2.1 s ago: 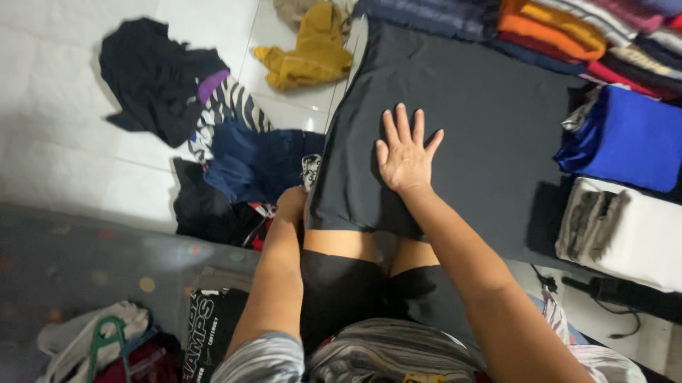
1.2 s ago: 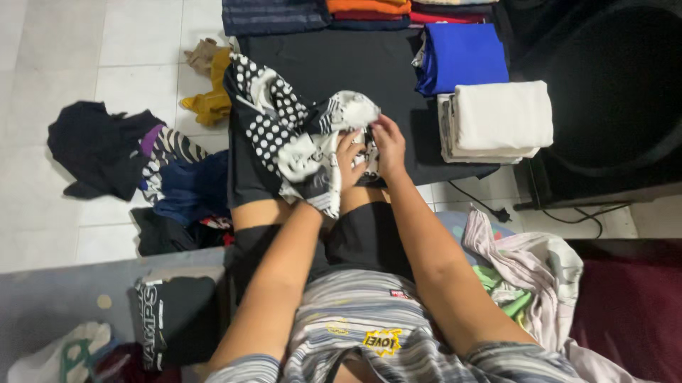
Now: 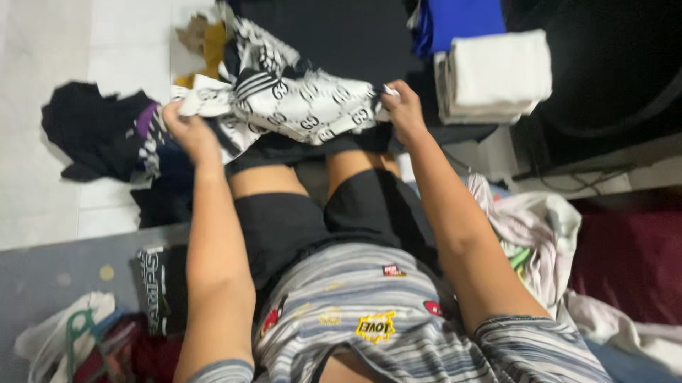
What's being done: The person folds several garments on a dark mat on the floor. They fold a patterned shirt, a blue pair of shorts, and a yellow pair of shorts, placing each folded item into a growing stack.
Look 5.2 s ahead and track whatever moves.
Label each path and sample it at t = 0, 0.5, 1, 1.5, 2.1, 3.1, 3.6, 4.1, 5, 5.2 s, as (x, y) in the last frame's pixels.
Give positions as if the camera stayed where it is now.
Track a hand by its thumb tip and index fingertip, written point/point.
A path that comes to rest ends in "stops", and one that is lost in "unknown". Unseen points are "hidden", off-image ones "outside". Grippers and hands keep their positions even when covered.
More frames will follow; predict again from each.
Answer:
black and white patterned shirt: (288, 98) (299, 63) (304, 86) (298, 89) (297, 103) (318, 30) (308, 73) outside (318, 124) (312, 100)
left hand: (189, 109)/(181, 101) (160, 39)/(132, 28) (236, 121)/(204, 123) (223, 144)/(219, 146) (208, 133)/(209, 124) outside outside outside (199, 215)/(197, 204) (175, 163)/(179, 153)
right hand: (382, 97)/(382, 92) (442, 25)/(443, 13) (349, 120)/(356, 100) (357, 37)/(353, 21) (388, 43)/(381, 45) outside outside unknown

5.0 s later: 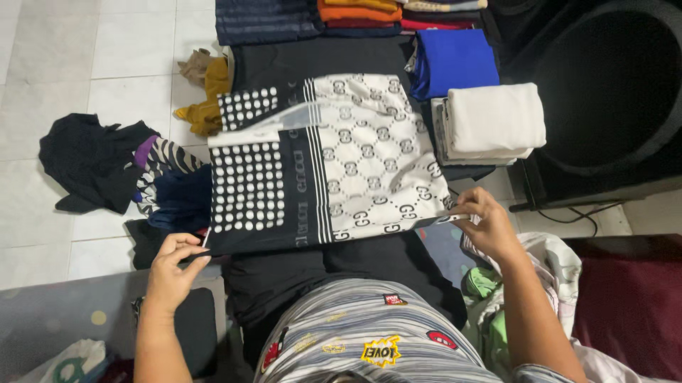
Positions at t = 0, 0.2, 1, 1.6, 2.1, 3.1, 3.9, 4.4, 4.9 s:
black and white patterned shirt: (325, 165) (320, 143) (306, 147) (297, 108) (306, 129) (306, 132) (333, 126) stops
left hand: (205, 254)/(204, 242) (185, 202)/(189, 193) (214, 126)/(209, 126) (191, 93)/(187, 87) (221, 186)/(221, 178) (202, 135)/(199, 131) (310, 138)/(305, 116) (298, 130)/(286, 109) (312, 132)/(296, 108)
right hand: (454, 216)/(448, 205) (453, 158)/(452, 145) (389, 95)/(392, 89) (390, 73)/(391, 57) (404, 140)/(398, 137) (291, 159)/(288, 136) (320, 133)/(309, 127) (320, 154)/(324, 132) (348, 147)/(356, 126)

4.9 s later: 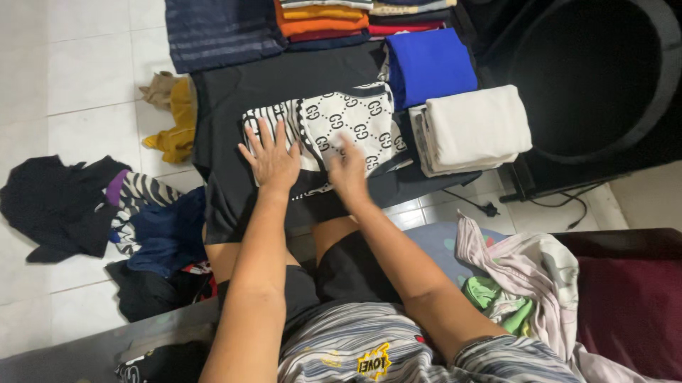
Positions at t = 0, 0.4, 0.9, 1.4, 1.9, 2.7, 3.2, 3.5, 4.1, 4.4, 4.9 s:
black and white patterned shirt: (325, 136) (321, 145) (308, 158) (299, 154) (299, 157) (299, 155) (280, 149) (278, 150) (282, 157) (282, 160) (293, 161)
left hand: (299, 146)/(280, 123) (275, 143)/(249, 122) (261, 150)/(242, 125) (270, 148)/(269, 148) (290, 151)/(276, 139) (289, 152)/(281, 145) (294, 150)/(273, 140) (307, 170)/(285, 154) (285, 193)/(275, 182) (246, 210)/(251, 208) (264, 195)/(263, 204)
right hand: (337, 158)/(344, 136) (375, 138)/(398, 130) (357, 174)/(358, 168) (343, 154)/(347, 142) (348, 162)/(351, 146) (329, 156)/(344, 135) (341, 149)/(335, 130) (327, 115)/(332, 99) (316, 144)/(317, 121) (304, 132)/(302, 115) (275, 126)/(280, 107)

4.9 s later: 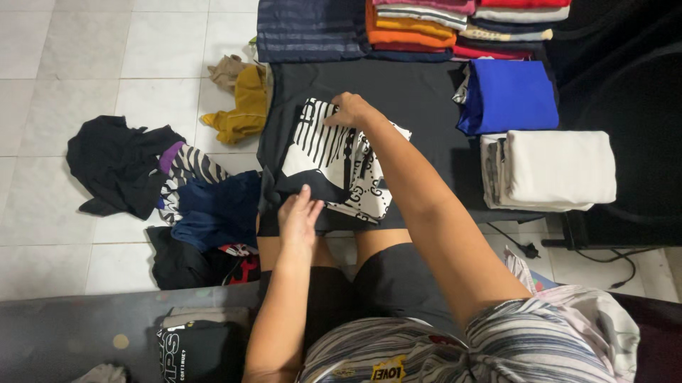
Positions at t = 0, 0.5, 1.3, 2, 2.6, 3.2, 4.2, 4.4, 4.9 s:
left hand: (306, 188)/(304, 197) (296, 193)/(294, 196) (322, 195)/(288, 158) (272, 164)/(269, 148) (282, 172)/(289, 144) (280, 148)/(279, 132) (303, 117)/(307, 104) (310, 125)/(311, 107) (290, 138)/(275, 136)
right hand: (327, 122)/(334, 103) (317, 112)/(317, 113) (308, 102)/(296, 94) (301, 93)/(294, 93) (321, 110)/(303, 96) (315, 132)/(312, 119) (305, 129)/(307, 119) (319, 149)/(335, 120) (377, 183)/(396, 183)

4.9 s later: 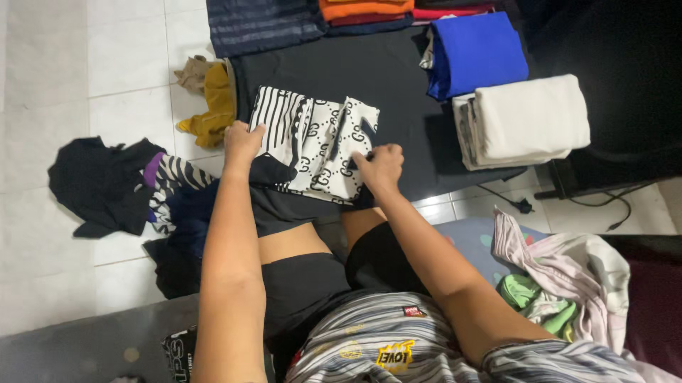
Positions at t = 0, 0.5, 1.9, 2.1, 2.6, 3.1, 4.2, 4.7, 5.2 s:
black and white patterned shirt: (313, 146) (322, 134) (329, 144) (324, 148) (323, 144) (322, 142) (313, 141) (313, 147) (309, 147)
left hand: (263, 128)/(248, 129) (274, 131)/(259, 131) (290, 129)/(289, 117) (299, 129)/(298, 119) (301, 126)/(296, 118) (316, 141)/(309, 118) (311, 132)/(309, 123) (295, 143)/(286, 109) (316, 136)/(319, 102)
right hand: (354, 158)/(373, 155) (371, 133)/(380, 124) (367, 134)/(382, 123) (359, 137)/(370, 122) (360, 135)/(371, 121) (355, 137)/(364, 124) (323, 126)/(314, 119) (320, 156)/(301, 138) (312, 164)/(294, 144)

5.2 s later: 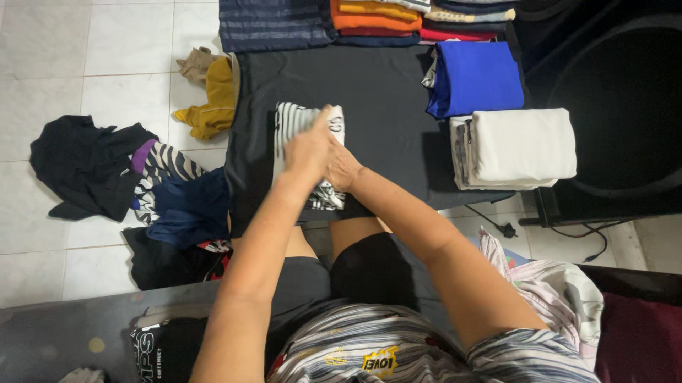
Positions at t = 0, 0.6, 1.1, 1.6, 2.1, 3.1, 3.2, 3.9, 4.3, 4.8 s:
black and white patterned shirt: (311, 151) (297, 144) (300, 136) (309, 144) (293, 137) (290, 134) (289, 133) (297, 136) (301, 138) (308, 142)
left hand: (320, 141)/(327, 108) (272, 175)/(263, 176) (301, 183)/(297, 187) (325, 116)/(323, 112) (339, 131)/(343, 131) (281, 179)/(277, 183) (282, 180)/(278, 184) (289, 173)/(284, 172) (337, 138)/(337, 136) (291, 179)/(289, 171)
right hand: (312, 169)/(296, 146) (284, 168)/(305, 140) (299, 145)/(305, 123) (308, 163)/(307, 128) (295, 153)/(294, 133) (272, 179)/(267, 149) (277, 179)/(271, 154) (306, 157)/(317, 150) (309, 157)/(311, 132) (313, 163)/(311, 155)

